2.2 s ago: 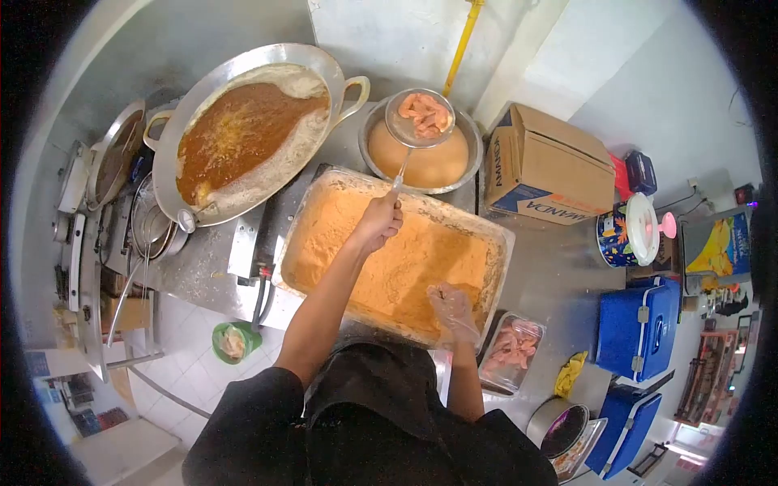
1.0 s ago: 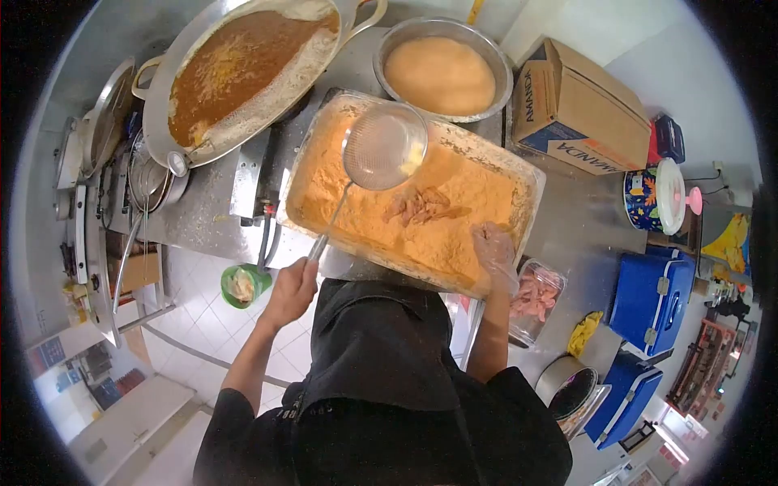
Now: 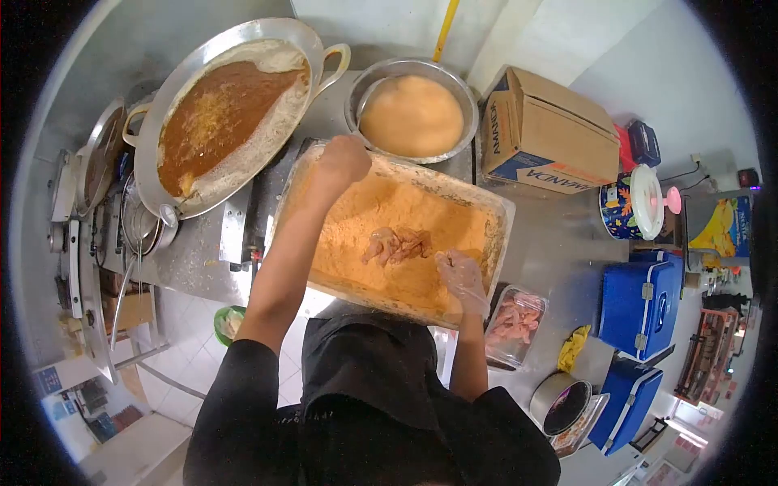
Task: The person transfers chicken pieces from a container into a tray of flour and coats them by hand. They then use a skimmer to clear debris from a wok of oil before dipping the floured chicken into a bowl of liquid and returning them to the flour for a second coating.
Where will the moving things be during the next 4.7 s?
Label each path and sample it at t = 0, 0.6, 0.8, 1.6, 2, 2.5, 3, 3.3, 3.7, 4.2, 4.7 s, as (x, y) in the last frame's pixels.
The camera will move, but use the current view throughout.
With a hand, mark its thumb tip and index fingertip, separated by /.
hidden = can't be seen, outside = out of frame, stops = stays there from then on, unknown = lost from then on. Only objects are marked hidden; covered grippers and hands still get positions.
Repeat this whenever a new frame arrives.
metal mesh skimmer: (362, 119) (402, 141) (416, 136) (407, 107) (402, 125) (410, 134) (400, 131) (404, 127) (406, 132) (412, 136) (406, 130)
small raw chicken piece: hidden hidden hidden (416, 101) (409, 116) (418, 121) (411, 116) (411, 106) (402, 109) (410, 112) (419, 109)
left hand: (357, 150)/(351, 152) (379, 155)/(372, 159) (393, 150)/(387, 154) (391, 136)/(388, 152) (384, 154)/(382, 171) (387, 161)/(385, 174) (388, 162)/(386, 174) (385, 162)/(384, 178) (383, 163)/(382, 177) (389, 162)/(386, 179) (384, 160)/(380, 173)

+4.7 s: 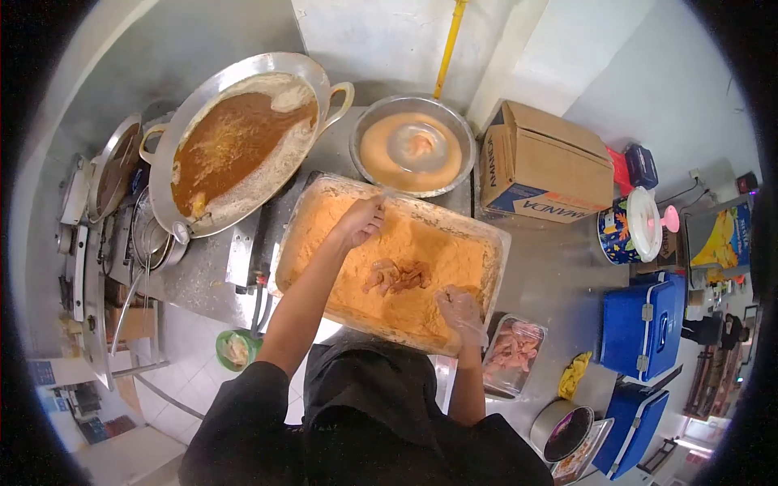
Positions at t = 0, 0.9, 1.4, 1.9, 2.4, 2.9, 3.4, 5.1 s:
metal mesh skimmer: (405, 165) (388, 187) (362, 244) (351, 242) (379, 143) (375, 145) (413, 172) (395, 157)
small raw chicken piece: (419, 145) (426, 169) (394, 245) (384, 258) stops
left hand: (384, 193)/(380, 205) (339, 260)/(335, 274) (309, 319)/(303, 325) (306, 321)/(305, 337) (360, 193)/(352, 203) (354, 184)/(351, 184) (395, 186)/(387, 194) (372, 175)/(370, 181)

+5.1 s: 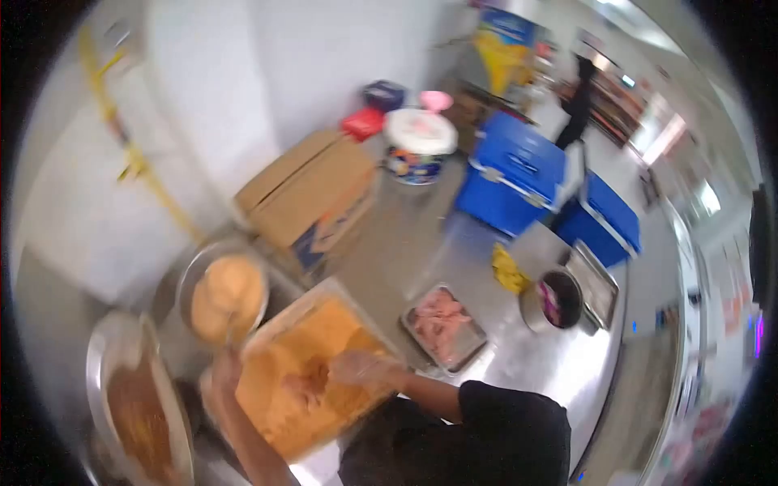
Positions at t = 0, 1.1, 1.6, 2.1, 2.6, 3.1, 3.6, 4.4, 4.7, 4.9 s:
metal mesh skimmer: (229, 310) (205, 341) (225, 322) (231, 305) (228, 299) (232, 335) stops
left hand: (226, 343)/(230, 347) (210, 362)/(209, 369) (224, 357)/(230, 365) (223, 352)/(225, 365) (215, 345)/(228, 357) (219, 412)/(209, 410) (251, 471)/(248, 472) (275, 469)/(281, 462) (271, 475)/(277, 468) outside/(282, 482)
right hand: (334, 371)/(337, 366) (339, 368)/(346, 363) (337, 372)/(345, 366) (342, 369)/(347, 361) (341, 364)/(348, 360) (341, 370)/(350, 358) (342, 365)/(345, 369) (266, 405)/(266, 391) (327, 410)/(303, 393) (336, 380)/(323, 356)

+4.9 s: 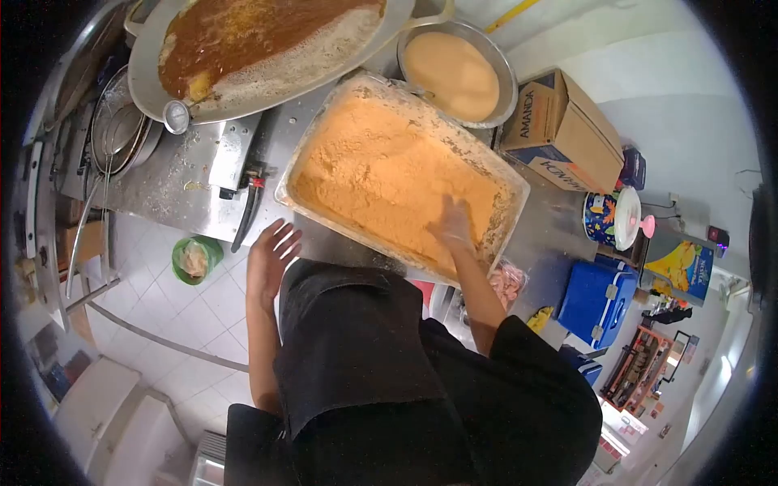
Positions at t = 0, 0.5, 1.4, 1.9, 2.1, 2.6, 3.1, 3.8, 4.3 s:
bunch of raw chicken strips: hidden (397, 202) (446, 214) (435, 208) (425, 202) (433, 220) (440, 209) (412, 194) (409, 189)
left hand: (270, 227)/(283, 219) (245, 308)/(253, 307) (276, 335)/(270, 323) (269, 326)/(271, 324) (284, 335)/(280, 331) (281, 333)/(283, 331) (276, 330)/(277, 326) (282, 333)/(284, 331) (284, 336)/(285, 335)
right hand: (429, 221)/(447, 198) (396, 199)/(403, 191) (446, 216)/(454, 199) (427, 218)/(431, 199) (426, 181)/(439, 162) (435, 234)/(443, 209) (437, 222)/(451, 210) (406, 207)/(435, 178) (396, 184)/(409, 164)

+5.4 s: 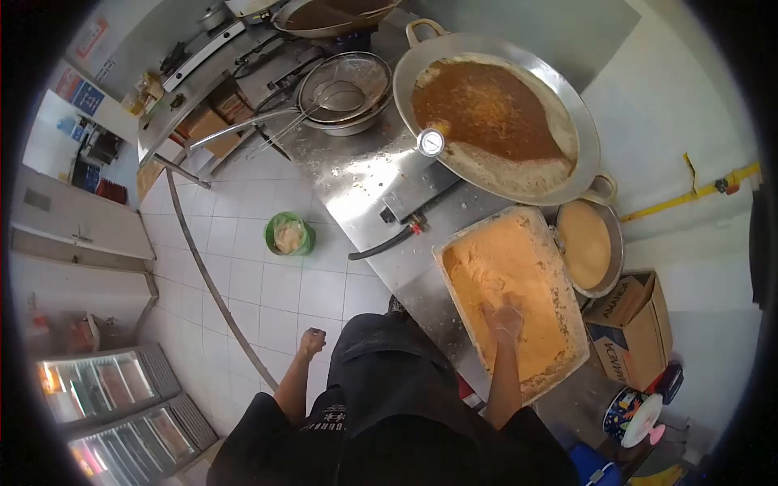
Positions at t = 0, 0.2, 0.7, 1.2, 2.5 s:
bunch of raw chicken strips: (498, 304) (513, 321) (510, 324) (506, 308) (517, 314)
right hand: (486, 305)/(507, 292) (506, 319)/(520, 306) (508, 328)/(523, 325) (505, 301)/(518, 300) (513, 323)/(520, 303)

